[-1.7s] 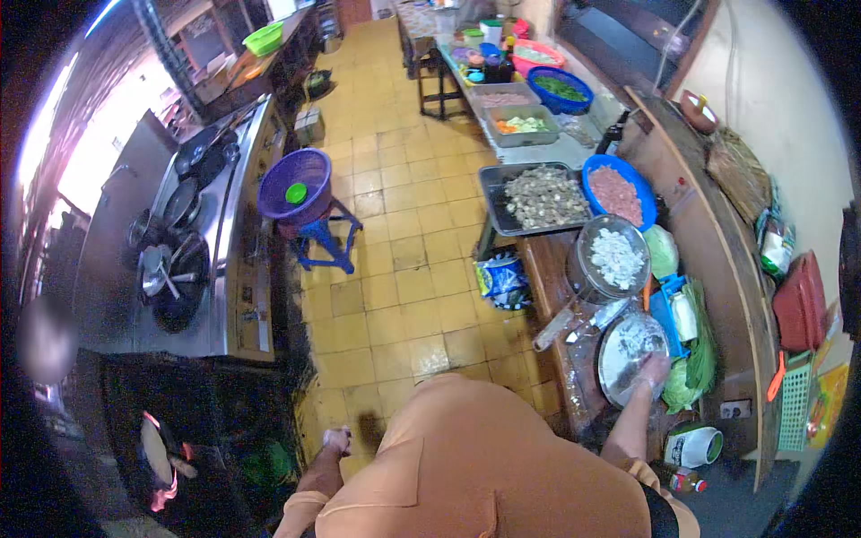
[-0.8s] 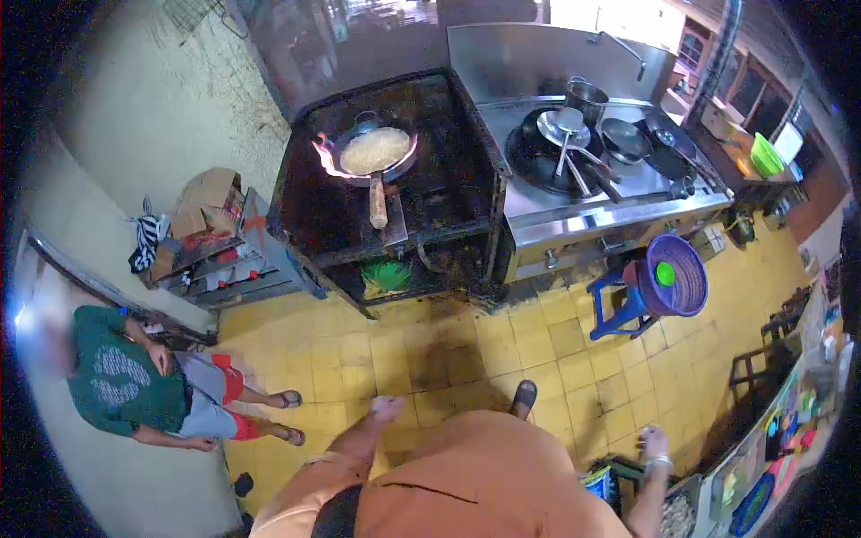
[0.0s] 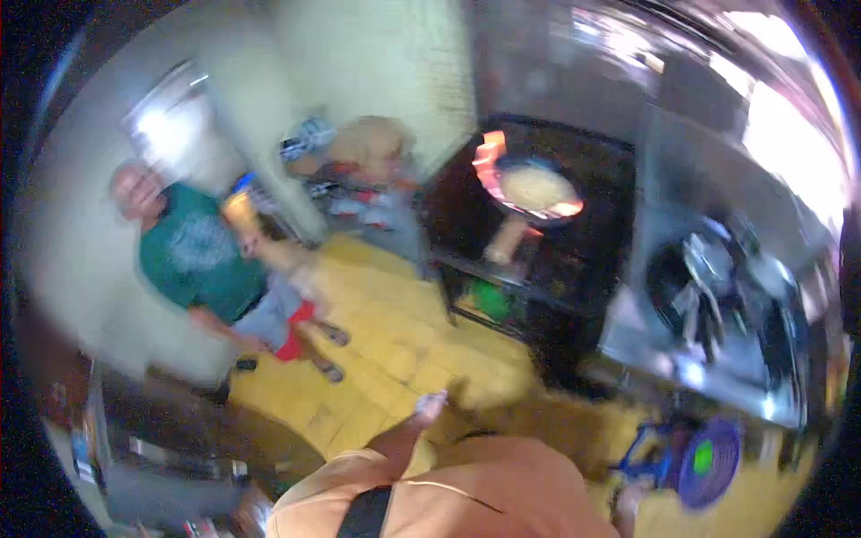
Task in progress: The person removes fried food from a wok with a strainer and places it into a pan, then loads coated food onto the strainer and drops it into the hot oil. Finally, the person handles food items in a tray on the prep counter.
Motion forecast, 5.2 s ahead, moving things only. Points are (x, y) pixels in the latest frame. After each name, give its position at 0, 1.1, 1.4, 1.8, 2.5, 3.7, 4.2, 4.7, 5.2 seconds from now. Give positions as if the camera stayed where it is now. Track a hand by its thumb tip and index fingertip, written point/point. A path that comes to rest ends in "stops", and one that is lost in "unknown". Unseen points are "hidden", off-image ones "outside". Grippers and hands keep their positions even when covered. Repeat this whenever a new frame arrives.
long-handled metal spatula: (709, 278) (709, 278) (709, 278) (698, 279) (720, 240) (546, 187) (559, 184) (548, 183) (546, 179)
left hand: (438, 391)/(441, 399) (456, 459)/(469, 463) (468, 457)/(476, 460) (469, 470)/(478, 473) (455, 484)/(469, 485) (406, 479)/(422, 481) (401, 472)/(416, 474) (404, 481)/(419, 482) (404, 485)/(420, 486)
right hand: (621, 472)/(618, 472) (630, 348)/(629, 354) (668, 318)/(664, 319) (672, 301)/(672, 308) (703, 267)/(703, 268) (565, 225)/(564, 214) (582, 223)/(581, 216) (560, 210)/(561, 207) (560, 208)/(559, 203)

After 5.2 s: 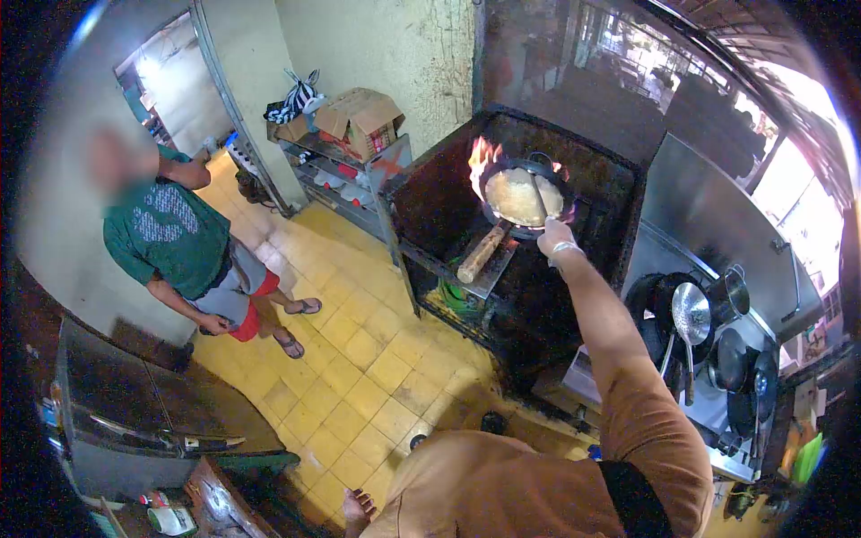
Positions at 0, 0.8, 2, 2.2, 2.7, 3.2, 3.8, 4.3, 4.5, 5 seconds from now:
long-handled metal spatula: (541, 199) (544, 190) (560, 233) (562, 221) (660, 251) (701, 332) (675, 330) (678, 334) (683, 336) (666, 340)
left hand: (344, 486)/(360, 489) (338, 478)/(355, 481) (345, 457)/(359, 462) (349, 450)/(361, 455) (357, 431)/(368, 438) (374, 417)/(384, 426) (403, 411)/(408, 420) (404, 421)/(407, 428) stops
right hand: (550, 234)/(551, 227) (556, 237)/(558, 226) (563, 275)/(565, 261) (565, 277)/(566, 267) (647, 300)/(648, 291) (689, 359)/(684, 361) (683, 369)/(676, 355) (702, 367)/(691, 362) (700, 364)/(694, 361) (687, 380)/(694, 379)

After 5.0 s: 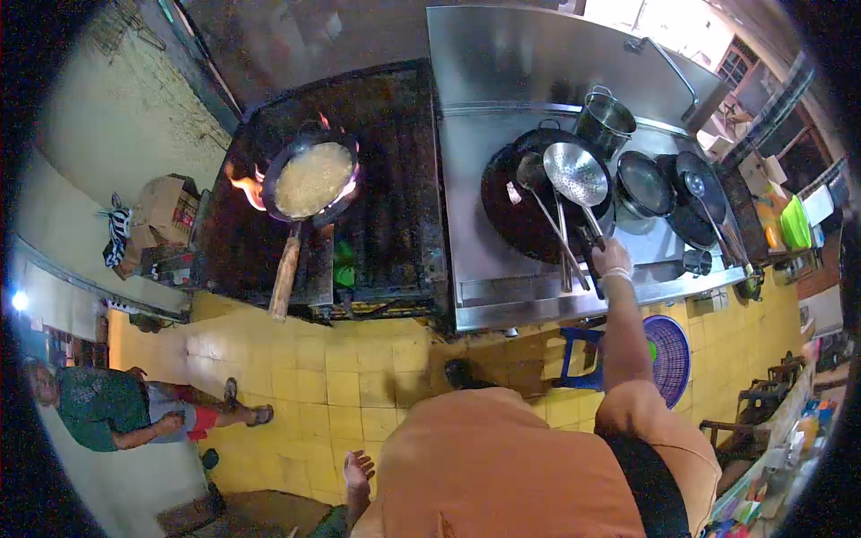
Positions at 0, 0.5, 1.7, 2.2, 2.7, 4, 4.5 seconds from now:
left hand: (348, 451)/(361, 451) (367, 465)/(380, 467) (362, 507)/(375, 504) outside outside (504, 489)/(492, 482) (315, 436)/(309, 439)
right hand: (595, 251)/(604, 242) (603, 256)/(611, 260) (469, 319)/(474, 316) (393, 401)/(399, 399) (276, 429)/(281, 432) outside outside

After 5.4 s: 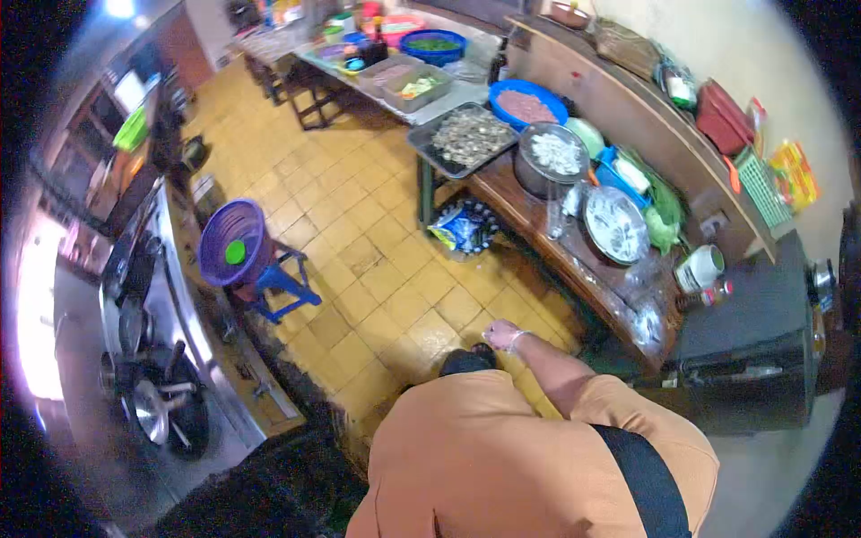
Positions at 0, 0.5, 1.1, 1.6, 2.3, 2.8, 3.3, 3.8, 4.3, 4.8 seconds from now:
wire mesh strainer: (553, 155) (553, 155) (591, 180) (641, 234) (645, 218) (655, 213) (622, 154) (437, 253) (366, 227) (370, 119)
left hand: (357, 456)/(368, 458) (347, 382)/(357, 389) (388, 387)/(391, 397) (389, 352)/(393, 362) (375, 386)/(374, 398) (406, 360)/(409, 368) (417, 354)/(423, 362) (405, 433)/(416, 436) (407, 442)/(414, 442) (359, 439)/(365, 437)
right hand: (490, 339)/(494, 343) (574, 216)/(550, 220) (616, 241)/(610, 245) (636, 287)/(633, 290) (638, 290)/(640, 287) (641, 283)/(640, 284) (626, 240)/(621, 242) (505, 294)/(503, 298) (440, 257)/(436, 263) (418, 176)/(412, 179)

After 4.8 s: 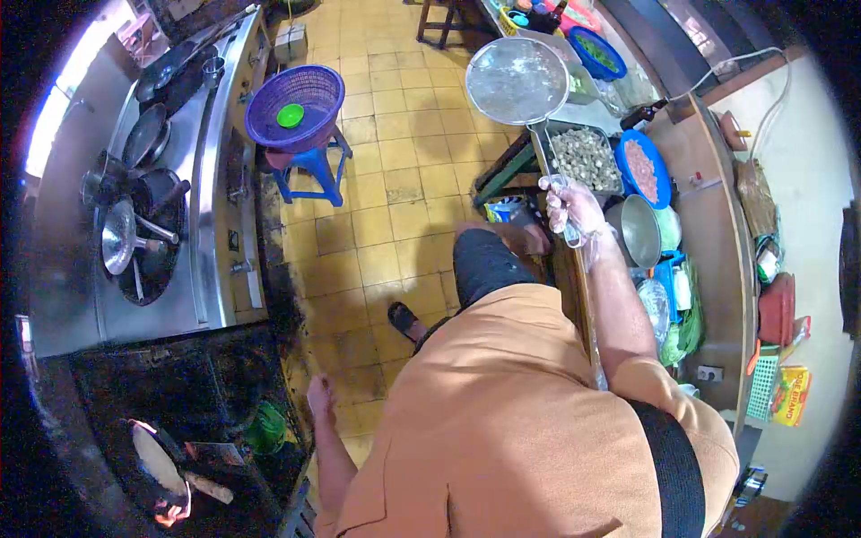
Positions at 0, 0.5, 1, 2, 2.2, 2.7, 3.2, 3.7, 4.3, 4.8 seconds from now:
wire mesh strainer: (518, 83) (451, 73) (479, 89) (522, 222) (531, 220) (483, 199) (308, 249) (106, 362) (146, 513) (132, 503)
left hand: (320, 376)/(325, 377) (337, 427)/(345, 426) (331, 409)/(338, 409) (372, 443)/(382, 448) (384, 438)/(393, 442) (397, 450)/(400, 448) (393, 487)/(395, 484) (410, 490)/(412, 480) (417, 462)/(420, 450) (426, 481)/(427, 466)
right hand: (555, 187)/(547, 186) (493, 150)/(484, 150) (528, 179)/(518, 182) (525, 271)/(524, 274) (526, 267)/(524, 270) (505, 255)/(507, 264) (392, 294)/(399, 300) (238, 386)/(242, 385) (166, 461)/(170, 457) (147, 454)/(146, 448)

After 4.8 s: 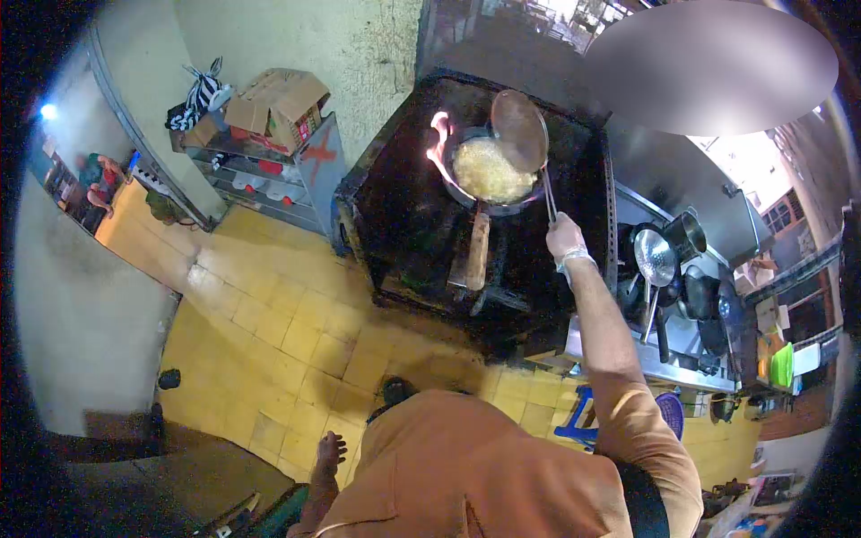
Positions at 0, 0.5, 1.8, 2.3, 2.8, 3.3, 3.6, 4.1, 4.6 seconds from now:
wire mesh strainer: (521, 133) (524, 152) (514, 136) (514, 140) (519, 147) (510, 151) (535, 140) (512, 168) (507, 168)
left hand: (331, 431)/(342, 438) (326, 424)/(336, 431) (325, 415)/(335, 423) (310, 410)/(321, 418) (342, 398)/(351, 406) stops
right hand: (554, 224)/(555, 224) (541, 232)/(540, 235) (539, 227)/(541, 229) (540, 217)/(541, 218) (552, 224)/(552, 226) (559, 239)/(560, 240) (566, 223)/(566, 224) (546, 225)/(544, 230) (525, 231)/(525, 234)

